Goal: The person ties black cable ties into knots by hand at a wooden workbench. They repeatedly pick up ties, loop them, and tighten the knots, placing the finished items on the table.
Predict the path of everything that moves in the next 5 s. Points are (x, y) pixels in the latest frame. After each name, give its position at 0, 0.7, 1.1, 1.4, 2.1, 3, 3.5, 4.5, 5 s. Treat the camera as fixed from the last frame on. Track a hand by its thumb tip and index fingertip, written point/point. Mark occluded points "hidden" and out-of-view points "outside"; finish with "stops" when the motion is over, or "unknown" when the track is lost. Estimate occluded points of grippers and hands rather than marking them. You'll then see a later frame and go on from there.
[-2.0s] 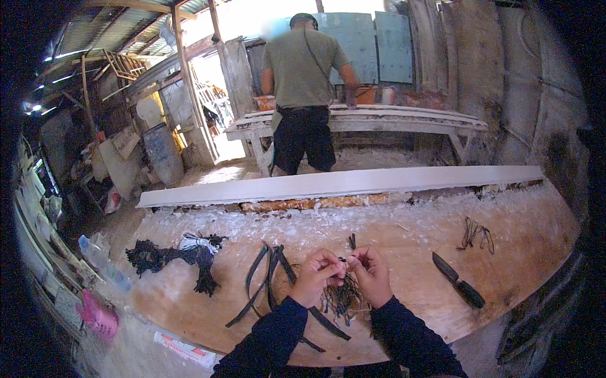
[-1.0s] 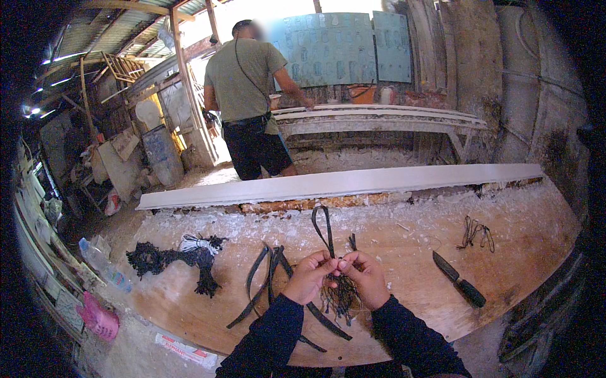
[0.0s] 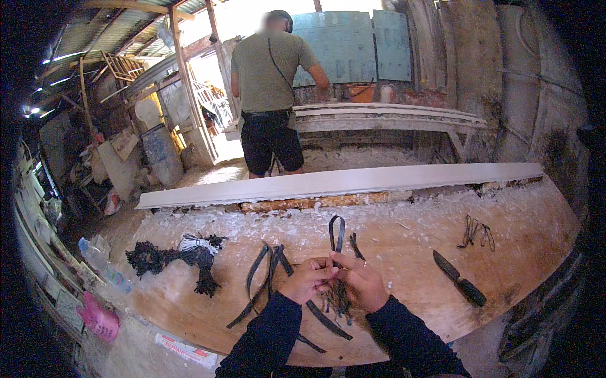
black cable tie: (337, 231) (353, 246) (354, 247) (354, 247) (343, 261) stops
right hand: (344, 280)/(339, 274) (346, 275)/(343, 267) (348, 274)/(343, 267) (348, 275)/(343, 267) (347, 262)/(348, 263) stops

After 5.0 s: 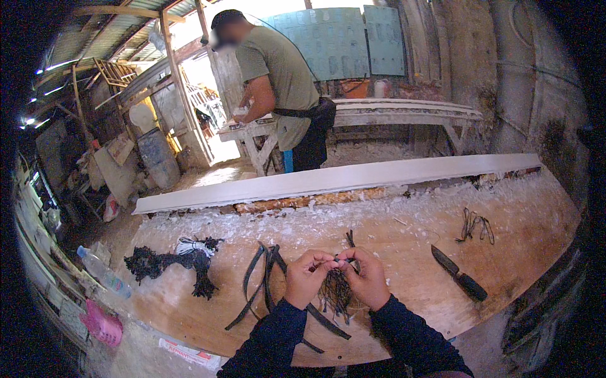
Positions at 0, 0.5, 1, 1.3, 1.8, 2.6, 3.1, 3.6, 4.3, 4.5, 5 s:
black cable tie: (341, 259) (338, 260) (342, 273) (336, 260) (337, 260) (337, 260) (337, 258) (337, 270) (344, 271) (342, 274) (336, 261)

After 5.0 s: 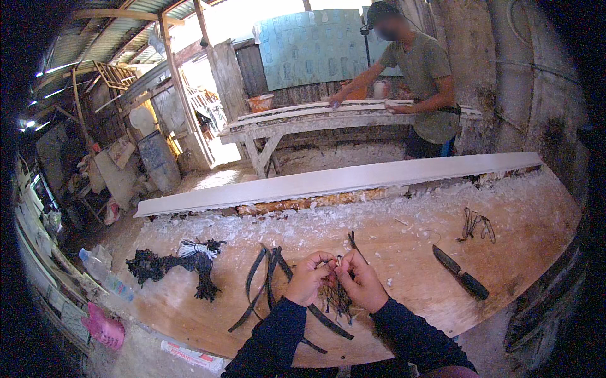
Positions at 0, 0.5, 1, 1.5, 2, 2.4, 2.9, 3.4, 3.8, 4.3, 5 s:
black cable tie: (338, 262) (339, 262) (355, 252) (327, 257) (354, 266) (322, 257) (329, 254) (336, 254) (318, 269) (347, 264) (337, 261)
left hand: (332, 266)/(334, 260) (331, 259)/(332, 256) (342, 267)/(343, 250) (316, 254)/(317, 252) (343, 282)/(343, 281) (309, 249)/(305, 251) (324, 261)/(323, 258) (321, 258)/(317, 260) (314, 254)/(311, 253) (337, 278)/(329, 279) (329, 270)/(329, 267)
right hand: (339, 270)/(344, 270) (335, 272)/(338, 260) (350, 255)/(349, 253) (350, 258)/(340, 251) (355, 252)/(362, 239) (340, 268)/(338, 263) (339, 272)/(340, 271) (354, 252)/(356, 250) (331, 293)/(327, 286) (357, 254)/(360, 249) (345, 269)/(347, 266)

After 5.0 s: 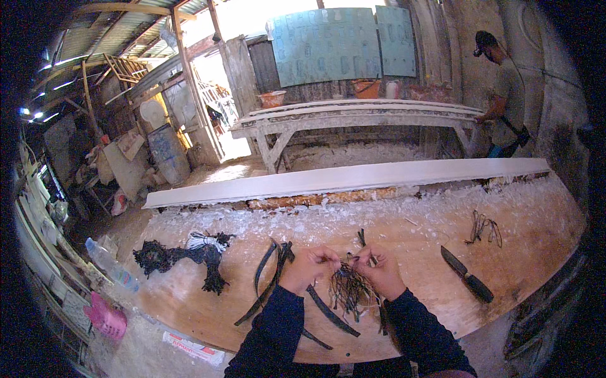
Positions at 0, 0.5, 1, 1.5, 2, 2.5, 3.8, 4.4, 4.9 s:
black cable tie: (347, 258) (333, 252) (345, 256) (361, 266) (323, 260) (354, 251) (357, 258) (346, 249) (326, 258)
left hand: (338, 266)/(338, 264) (325, 248)/(321, 249) (339, 262)/(338, 259) (367, 294)/(357, 290) (318, 244)/(318, 243) (348, 262)/(347, 261) (347, 266)/(349, 269) (334, 255)/(332, 260) (313, 239)/(312, 248)
right hand: (354, 266)/(357, 263) (352, 267)/(350, 265) (350, 269)/(354, 266) (374, 247)/(375, 243) (338, 285)/(334, 281) (356, 262)/(365, 262) (368, 253)/(372, 253) (363, 254)/(365, 253) (339, 275)/(345, 276)

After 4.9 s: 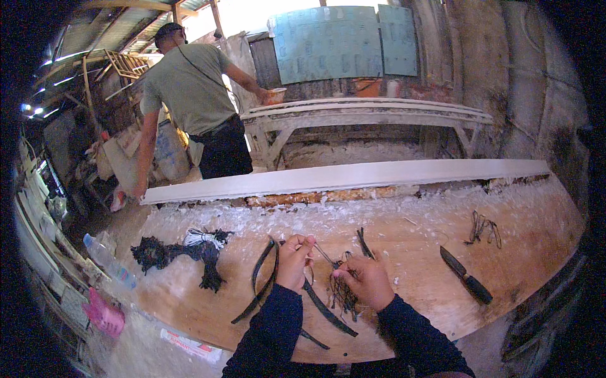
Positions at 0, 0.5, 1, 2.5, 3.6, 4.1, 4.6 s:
black cable tie: (373, 276) (373, 271) (374, 266) (335, 233) (328, 227) (334, 233) (329, 236)
left hand: (312, 237)/(311, 246) (320, 242)/(320, 249) (326, 243)/(325, 241) (288, 234)/(290, 233) (344, 259)/(343, 262) (344, 261)/(347, 262) (346, 260)/(348, 264)
right hand: (338, 274)/(344, 275) (345, 274)/(351, 274) (377, 271)/(386, 268) (388, 230)/(382, 243) (354, 258)/(354, 256) (352, 260)/(354, 258) (349, 263)/(352, 262)

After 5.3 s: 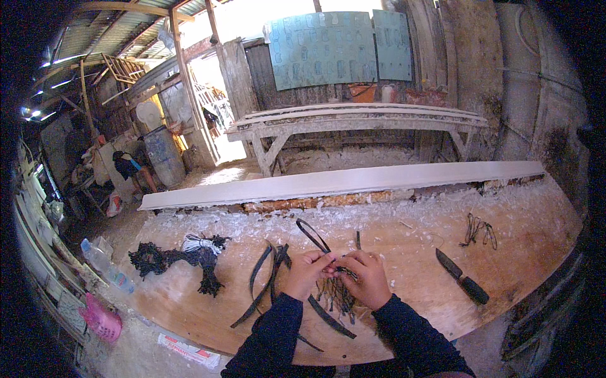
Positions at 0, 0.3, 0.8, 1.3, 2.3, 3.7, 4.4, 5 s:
black cable tie: (312, 234) (314, 238) (310, 237) (306, 250) (307, 237) (330, 229) (333, 227) (361, 234)
left hand: (331, 254)/(336, 260) (336, 257)/(341, 261) (332, 253)/(337, 258) (340, 261)/(341, 257) (340, 261)/(340, 260) (343, 264)/(343, 268) (338, 261)/(339, 268) (337, 269)/(339, 270)
right hand: (344, 275)/(341, 266) (347, 265)/(348, 262) (344, 269)/(344, 258) (351, 264)/(349, 258) (347, 266)/(347, 261) (351, 260)/(351, 260) (349, 272)/(348, 266) (350, 278)/(343, 269)

